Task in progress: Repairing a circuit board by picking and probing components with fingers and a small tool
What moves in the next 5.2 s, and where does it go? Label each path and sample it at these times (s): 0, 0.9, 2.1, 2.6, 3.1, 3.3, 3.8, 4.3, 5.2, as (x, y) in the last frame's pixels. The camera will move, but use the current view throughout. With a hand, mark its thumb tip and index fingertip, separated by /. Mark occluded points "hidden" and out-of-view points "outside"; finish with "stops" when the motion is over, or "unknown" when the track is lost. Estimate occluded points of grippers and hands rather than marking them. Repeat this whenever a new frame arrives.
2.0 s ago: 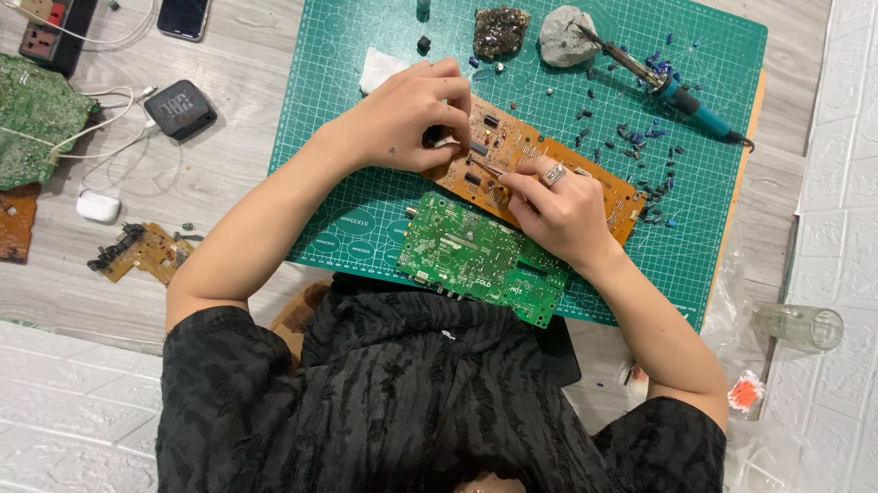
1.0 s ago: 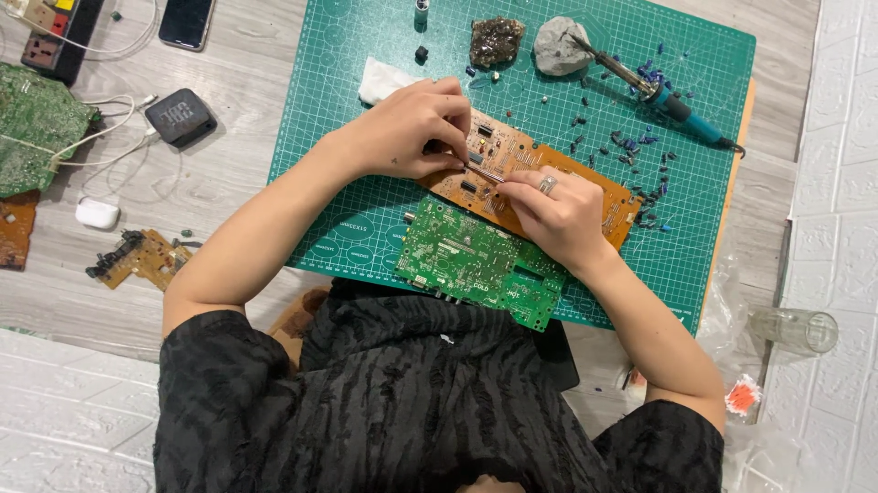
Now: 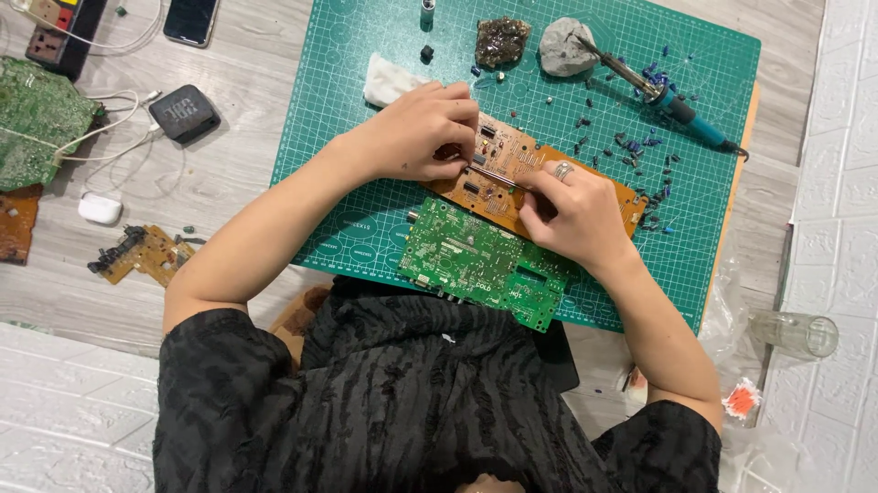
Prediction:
left hand: (466, 164)/(459, 160) (457, 190)/(469, 151) (459, 186)/(456, 160) (453, 177)/(454, 157) (460, 186)/(469, 153) stops
right hand: (529, 194)/(518, 183) (536, 187)/(512, 178) (491, 183)/(489, 173) (495, 175)/(494, 184) (491, 179)/(486, 174) (515, 182)/(487, 168) (507, 178)/(494, 170) (496, 182)/(494, 177) (498, 180)/(493, 184)

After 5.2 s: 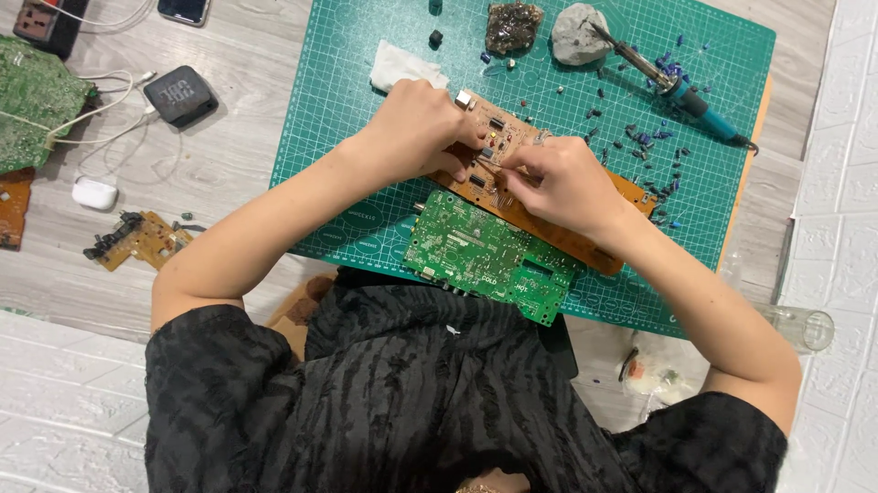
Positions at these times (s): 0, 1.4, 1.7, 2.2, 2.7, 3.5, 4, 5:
metal tweezers: (492, 166) (507, 176) (504, 174) (503, 173) (504, 172) (505, 172) (505, 170) (509, 183)
left hand: (469, 175)/(474, 142) (466, 163)/(474, 151) (469, 156)/(478, 146) (471, 152)/(480, 147) (473, 145)/(482, 146) (474, 146)/(481, 150) (474, 148)/(473, 150) (489, 165)/(482, 172)
right hand: (507, 172)/(503, 176) (511, 184)/(518, 179) (514, 184)/(514, 179) (514, 182)/(515, 179) (514, 181)/(514, 176) (514, 178)/(518, 177) (519, 177)/(519, 177) (520, 188)/(519, 191)

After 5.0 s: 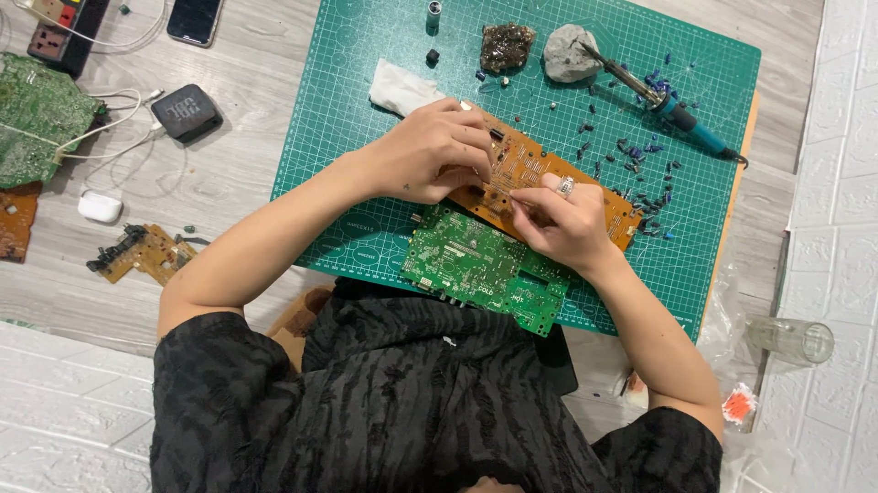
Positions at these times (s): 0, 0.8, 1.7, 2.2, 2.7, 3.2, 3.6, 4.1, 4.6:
metal tweezers: (503, 196) (511, 180) (497, 183) (487, 188) (488, 188) (505, 178) (512, 165) stops
left hand: (484, 178)/(477, 185) (497, 156)/(483, 149) (447, 100)/(471, 99) (460, 109)/(471, 106) (468, 114)/(473, 112) (489, 123)/(484, 115) (496, 132)/(498, 128) (499, 139)/(505, 137) (505, 161)/(505, 166)
right hand: (515, 200)/(513, 203) (519, 182)/(523, 178) (528, 181)/(503, 185) (515, 194)/(501, 188) (514, 201)/(498, 188) (540, 182)/(510, 169) (533, 177)/(523, 161) (534, 178)/(521, 165) (533, 177)/(519, 171)

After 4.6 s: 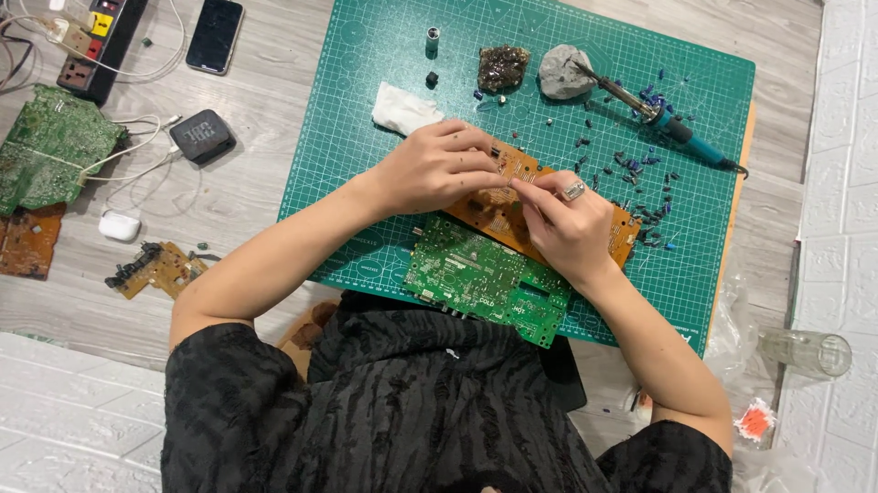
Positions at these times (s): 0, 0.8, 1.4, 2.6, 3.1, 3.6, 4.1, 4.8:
metal tweezers: (510, 185) (512, 178) (512, 188) (515, 190) (510, 186) (499, 189) (496, 198) (496, 219)
left hand: (500, 176)/(501, 180) (495, 160)/(497, 167) (503, 179)/(497, 183) (503, 174)/(492, 176) (500, 151)/(494, 154) (475, 137)/(496, 129) (484, 145)/(486, 131) (477, 143)/(482, 126)
right hand: (530, 190)/(516, 185) (527, 185)/(520, 176) (521, 192)/(517, 188) (517, 195)/(517, 186) (521, 187)/(522, 181) (525, 194)/(507, 193) (508, 201)/(508, 198) (498, 217)/(508, 213)

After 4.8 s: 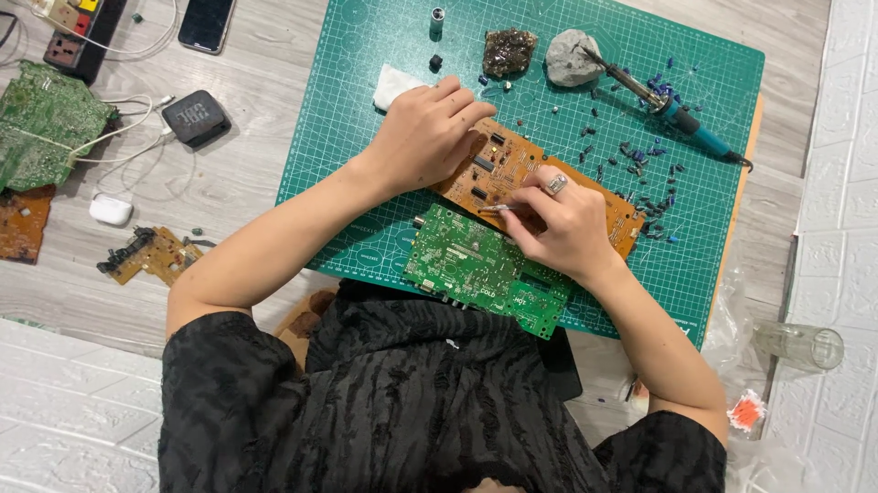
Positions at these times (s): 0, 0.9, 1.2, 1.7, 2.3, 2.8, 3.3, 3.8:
metal tweezers: (499, 208) (520, 213) (524, 208) (526, 207) (520, 210) (519, 210) (559, 202) (598, 194)
left hand: (482, 130)/(487, 112) (479, 133)/(485, 113) (485, 134)/(484, 114) (484, 133)/(483, 115) (483, 131)/(480, 119) (484, 137)/(480, 122) (469, 225)/(473, 228) (357, 315)/(352, 317)
right hand: (502, 207)/(511, 202) (515, 211)/(532, 209) (521, 206)/(536, 207) (513, 206)/(542, 206) (509, 207)/(539, 205) (505, 205)/(538, 205) (630, 156)/(610, 150) (605, 201)/(601, 161)

